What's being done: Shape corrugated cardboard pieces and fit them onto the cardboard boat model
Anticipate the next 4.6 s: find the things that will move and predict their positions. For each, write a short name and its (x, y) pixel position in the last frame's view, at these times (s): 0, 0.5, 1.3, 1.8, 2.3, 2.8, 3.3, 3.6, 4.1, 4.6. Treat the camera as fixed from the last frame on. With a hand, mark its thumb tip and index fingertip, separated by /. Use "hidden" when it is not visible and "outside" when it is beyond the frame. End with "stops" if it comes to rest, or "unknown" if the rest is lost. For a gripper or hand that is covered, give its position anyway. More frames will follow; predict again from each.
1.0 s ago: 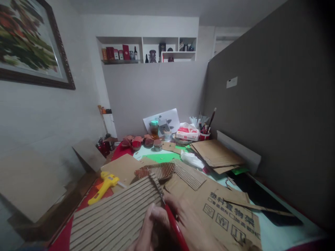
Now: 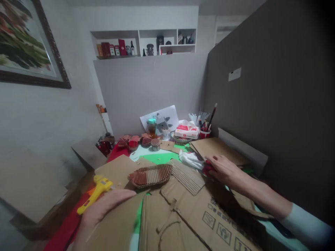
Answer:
corrugated cardboard strip: (118, 227) (156, 183) (152, 169) (149, 172) (150, 168) (149, 169) (152, 167) (149, 172) (148, 170) (148, 165)
cardboard boat model: (151, 176) (151, 176) (151, 176) (151, 176) (151, 176) (150, 169) (149, 164) (149, 161) (150, 161) (149, 170)
left hand: (119, 199)/(136, 193) (150, 170)/(158, 164) (145, 162)/(151, 163) (145, 164)/(149, 167) (145, 159)/(150, 160) (148, 162)/(153, 164) (147, 167)/(151, 163) (141, 180)/(146, 170) (138, 178)/(144, 168) (141, 175)/(147, 163)
right hand: (204, 167)/(207, 166) (165, 189)/(157, 163) (160, 167)/(159, 165) (160, 172)/(159, 172) (160, 167)/(164, 171) (158, 171)/(156, 172) (156, 175)/(155, 169) (155, 176)/(153, 171) (156, 167)/(153, 166) (156, 170)/(151, 163)

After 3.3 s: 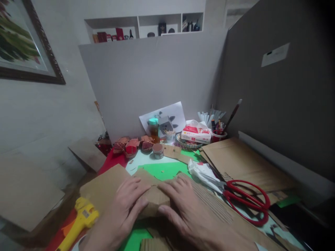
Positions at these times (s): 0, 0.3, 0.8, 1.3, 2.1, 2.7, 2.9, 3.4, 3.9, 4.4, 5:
corrugated cardboard strip: (153, 195) (149, 202) (147, 197) (149, 188) (149, 184) (148, 182) (148, 183) (147, 184) (146, 183) (142, 186) (144, 184)
cardboard boat model: (149, 193) (149, 186) (151, 183) (149, 200) (139, 190) (138, 187) (139, 188) (143, 193) (146, 195) (141, 196) (146, 194)
left hand: (146, 198)/(152, 188) (138, 216)/(145, 197) (133, 208)/(142, 191) (138, 202)/(146, 184) (121, 195)/(128, 175) (117, 190)/(123, 184) (121, 192)/(128, 184) (135, 195)/(136, 175) (138, 192)/(137, 171) (129, 196)/(141, 182) (127, 197)/(141, 183)
right hand: (160, 209)/(157, 196) (158, 220)/(155, 201) (160, 197)/(155, 191) (159, 199)/(152, 184) (157, 199)/(154, 177) (159, 185)/(150, 173) (159, 184)/(150, 172) (158, 186)/(149, 174) (158, 186)/(148, 175) (155, 185)/(146, 182) (168, 181)/(170, 187)

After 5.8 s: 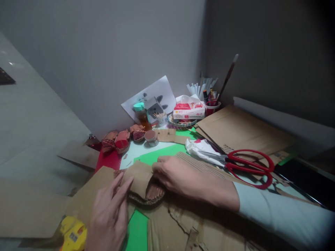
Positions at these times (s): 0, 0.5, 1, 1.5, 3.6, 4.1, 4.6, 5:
corrugated cardboard strip: (139, 178) (139, 178) (139, 177) (132, 178) (129, 181) (131, 186) (134, 187) (137, 184)
cardboard boat model: (146, 194) (147, 195) (146, 195) (138, 198) (115, 193) (114, 200) (121, 198) (127, 195)
flat plain cardboard sheet: (92, 195) (92, 195) (92, 195) (92, 195) (92, 195) (111, 216) (95, 207) (95, 207)
left hand: (127, 196)/(133, 178) (139, 198)/(134, 178) (139, 199)/(135, 179) (137, 198)/(135, 180) (11, 246)/(23, 228) (65, 201)/(72, 190) (69, 217)/(79, 198) (126, 198)/(124, 178)
right hand: (159, 176)/(162, 182) (159, 181)/(163, 186) (157, 178)/(156, 182) (143, 184)/(145, 189) (139, 193)/(131, 173) (142, 198)/(130, 178) (141, 197)/(135, 181) (146, 190)/(134, 176)

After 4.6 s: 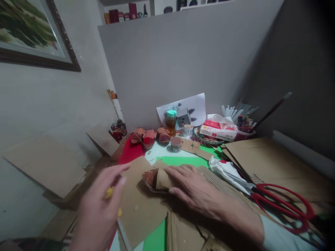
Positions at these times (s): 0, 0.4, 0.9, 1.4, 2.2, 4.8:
corrugated cardboard strip: (164, 179) (165, 178) (166, 178) (166, 177) (171, 175) (213, 198)
cardboard boat model: (156, 183) (162, 182) (167, 186) (165, 186) (180, 184) (180, 184)
left hand: (125, 180)/(127, 171) (156, 185)/(153, 170) (160, 184)/(156, 169) stops
right hand: (170, 189)/(163, 175) (174, 185)/(164, 171) (175, 191)/(165, 173) (173, 190)/(164, 171) (190, 186)/(189, 186) (226, 219)/(214, 186)

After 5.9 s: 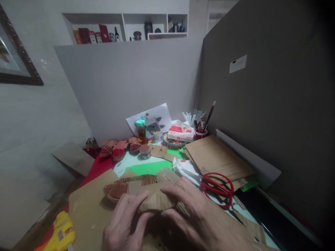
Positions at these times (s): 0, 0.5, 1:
corrugated cardboard strip: (156, 200) (156, 221) (165, 202)
left hand: (146, 207)/(149, 195) (148, 203)/(147, 199) (157, 201)/(147, 182)
right hand: (170, 211)/(161, 196) (162, 204)/(162, 198) (169, 184)/(169, 188)

